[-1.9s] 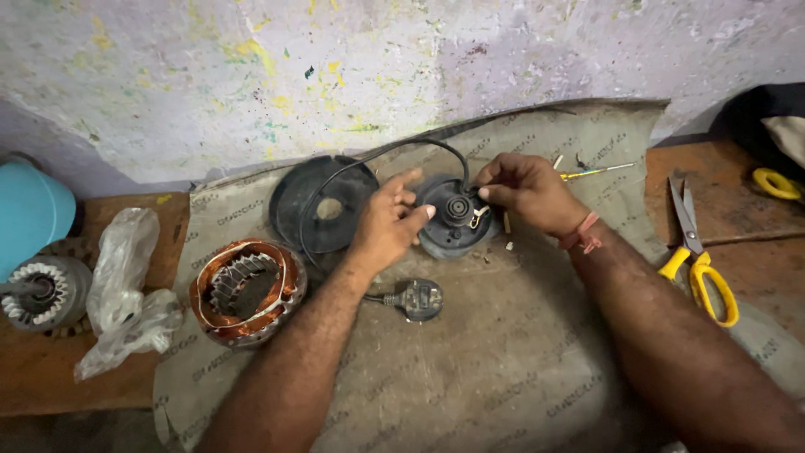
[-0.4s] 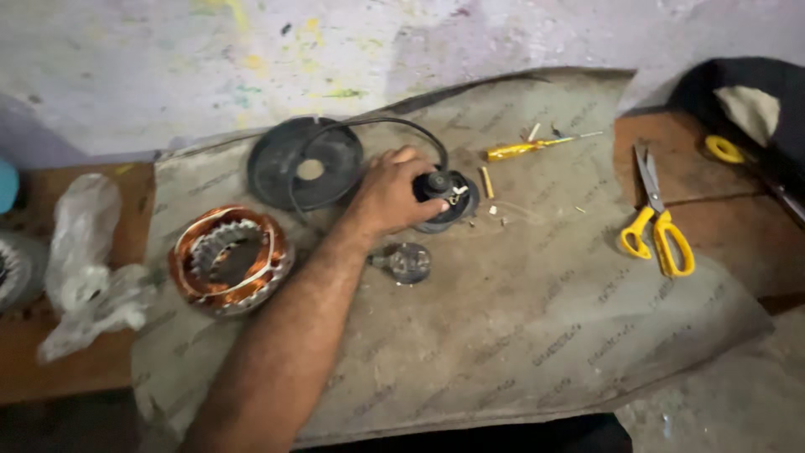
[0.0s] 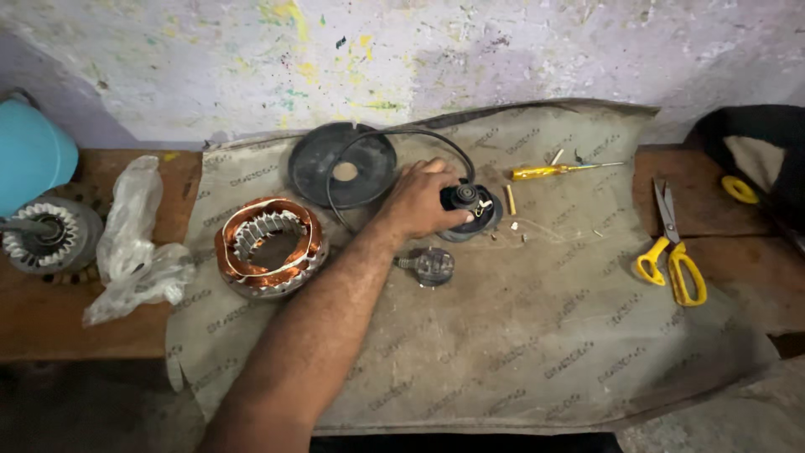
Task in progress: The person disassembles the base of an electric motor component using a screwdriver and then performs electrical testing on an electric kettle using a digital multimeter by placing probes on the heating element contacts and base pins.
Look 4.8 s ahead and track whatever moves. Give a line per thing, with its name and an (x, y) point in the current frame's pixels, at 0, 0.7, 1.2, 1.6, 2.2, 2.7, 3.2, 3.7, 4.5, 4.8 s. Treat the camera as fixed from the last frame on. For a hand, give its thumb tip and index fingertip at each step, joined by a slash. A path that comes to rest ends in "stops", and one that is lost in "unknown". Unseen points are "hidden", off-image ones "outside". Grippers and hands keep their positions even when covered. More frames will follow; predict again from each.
steel electric kettle: hidden (546, 91) (524, 122) (526, 130) (521, 131) (530, 134) (528, 135) (544, 133) (515, 130) (507, 120)
left hand: (466, 218)/(460, 182) (466, 194)/(456, 156) (408, 134)/(418, 129) (429, 141)/(445, 143) (423, 139)/(438, 139) (441, 155)/(432, 114) (431, 150)/(441, 133) (436, 155)/(432, 119) (495, 218)/(437, 112) (496, 213)/(434, 113)
right hand: (754, 90)/(763, 76) (678, 66)/(713, 12) (628, 99)/(646, 88) (617, 96)/(635, 93) (603, 102)/(622, 97) (640, 104)/(629, 71) (621, 111)/(606, 96) (644, 116)/(629, 74) (575, 108)/(609, 66) (552, 130)/(576, 86)

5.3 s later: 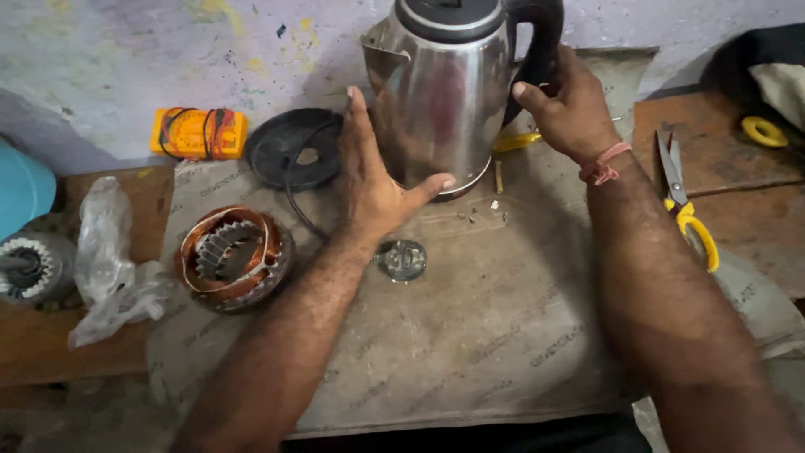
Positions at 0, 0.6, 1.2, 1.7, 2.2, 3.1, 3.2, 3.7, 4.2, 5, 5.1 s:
steel electric kettle: (443, 91) (437, 109) stops
yellow digital multimeter with leads: (197, 133) (197, 133) (192, 131) (223, 207) (389, 243) (531, 94) (534, 125) (589, 129) (550, 229) (368, 211) (368, 207)
left hand: (452, 188)/(353, 100) (187, 89)/(149, 71) (162, 124)/(159, 124) (172, 175)/(154, 147) (326, 234)/(321, 215) (189, 336)/(179, 350) (186, 344)/(181, 355) (96, 324)/(100, 315) outside (150, 405)/(158, 352) (189, 392)/(193, 342)
right hand: (518, 88)/(530, 61) (585, 47)/outside (582, 44)/(618, 2) (541, 176)/(494, 96) (439, 245)/(439, 229) (615, 104)/(562, 86) (619, 116)/(562, 93) (649, 100)/(587, 113) (583, 177)/(533, 175) (404, 219)/(416, 186) (402, 214)/(417, 183)

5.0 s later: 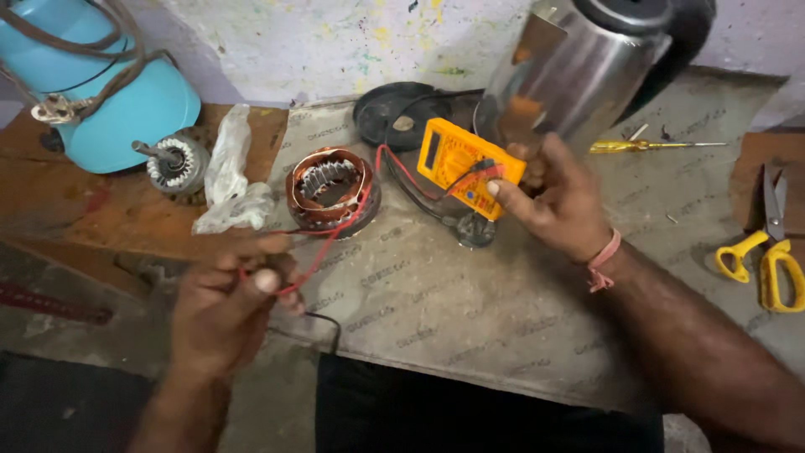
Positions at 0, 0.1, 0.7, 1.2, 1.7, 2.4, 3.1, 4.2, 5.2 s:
steel electric kettle: (581, 69) (581, 69) (581, 69) (581, 69) (588, 80) (558, 84) (557, 86) (574, 56) (574, 56)
yellow digital multimeter with leads: (469, 167) (470, 164) (463, 170) (431, 179) (437, 179) (440, 177) (439, 179) (438, 181) (452, 129)
left hand: (263, 279)/(274, 241) (291, 280)/(300, 242) (358, 258)/(361, 223) (377, 221)/(387, 197) (446, 229)/(438, 199) (446, 227)/(442, 198) (448, 227)/(439, 190) (389, 216)/(397, 191) (386, 410)/(395, 373)
right hand: (493, 186)/(513, 158) (492, 182)/(513, 156) (480, 180)/(500, 158) (457, 187)/(484, 190) (679, 81)/(719, 22) (651, 60)/(692, 16) (647, 66)/(680, 28) (448, 214)/(464, 178) (475, 201)/(514, 128)

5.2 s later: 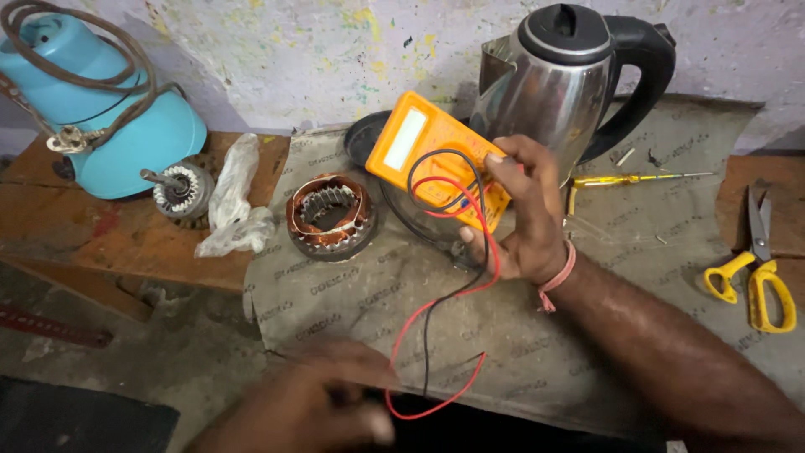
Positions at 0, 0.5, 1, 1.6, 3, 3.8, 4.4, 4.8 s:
left hand: (375, 432)/(386, 395) (424, 182)/(441, 114) (394, 130)/(479, 111) (442, 147)/(506, 149) (448, 155)/(504, 166) (442, 145)/(498, 133) (448, 154)/(491, 125) (426, 139)/(481, 117)
right hand: (461, 227)/(493, 161) (444, 249)/(463, 174) (478, 270)/(472, 259) (485, 207)/(470, 185) (534, 179)/(520, 156) (470, 200)/(470, 182) (464, 189)/(484, 196) (500, 159)/(502, 168)

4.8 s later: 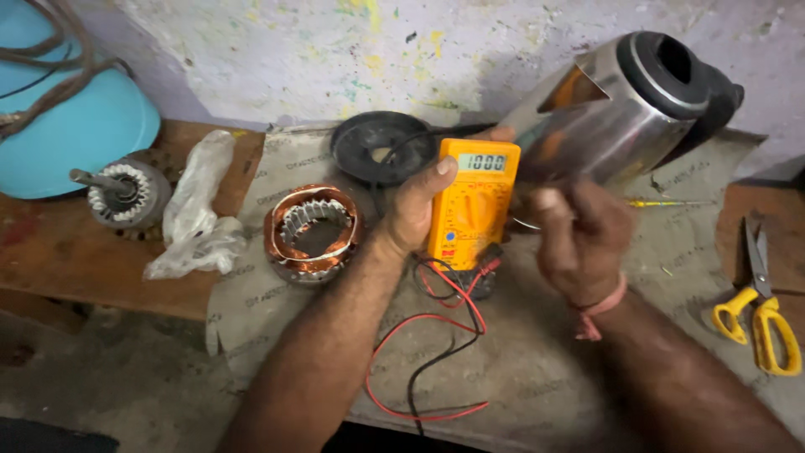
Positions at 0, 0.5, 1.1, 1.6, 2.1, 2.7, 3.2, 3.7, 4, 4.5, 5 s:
steel electric kettle: (606, 120) (606, 120) (606, 120) (606, 120) (606, 120) (578, 132) (572, 134) (586, 149) (592, 152) (566, 147) (577, 149)
yellow digital multimeter with leads: (473, 204) (476, 208) outside (757, 157) outside stops
left hand: (447, 163)/(504, 137) (430, 170)/(508, 143) (444, 169)/(507, 163) (459, 167)/(497, 173) (488, 179)/(482, 175) (521, 212)/(475, 116) (521, 226)/(472, 119) (526, 239)/(480, 121) (531, 236)/(478, 119) (515, 217)/(473, 112) (513, 214)/(458, 107)
right hand: (532, 194)/(532, 202) (493, 235)/(480, 231) outside (700, 154)/(698, 150) (737, 139)/(741, 138) (660, 140)/(730, 78) (636, 142)/(667, 110) (645, 172)/(671, 121) (646, 166)/(680, 114) (632, 177)/(654, 133) (633, 179)/(658, 115)

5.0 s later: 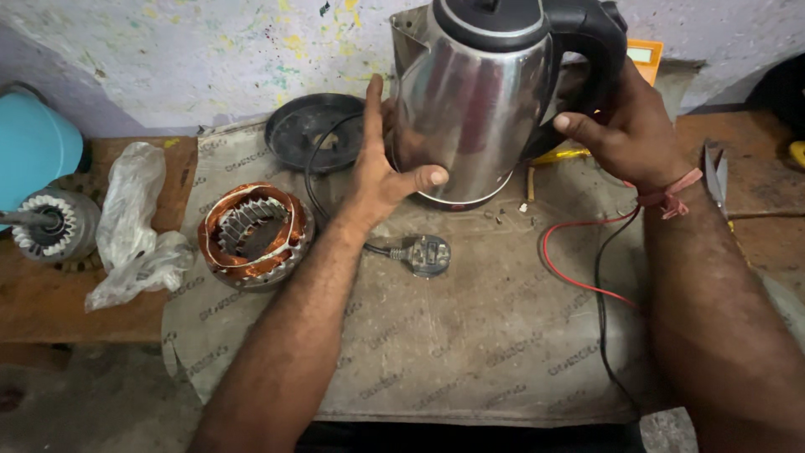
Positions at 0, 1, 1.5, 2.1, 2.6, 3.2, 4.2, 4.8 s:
steel electric kettle: (472, 101) (498, 101) (500, 103) (502, 103) (502, 101) (501, 101) (489, 106) (489, 106)
left hand: (442, 180)/(373, 77) (461, 198)/(403, 93) (463, 202)/(403, 86) (464, 197)/(402, 85) (461, 195)/(401, 86) (456, 185)/(397, 86) (394, 130)/(361, 89) (390, 124)/(361, 88)
right hand: (560, 123)/(574, 50) (583, 90)/(611, 37) (581, 93)/(612, 36) (582, 93)/(611, 41) (587, 95)/(623, 27) (585, 94)/(617, 41) (648, 332)/(555, 302) (632, 310)/(605, 281)

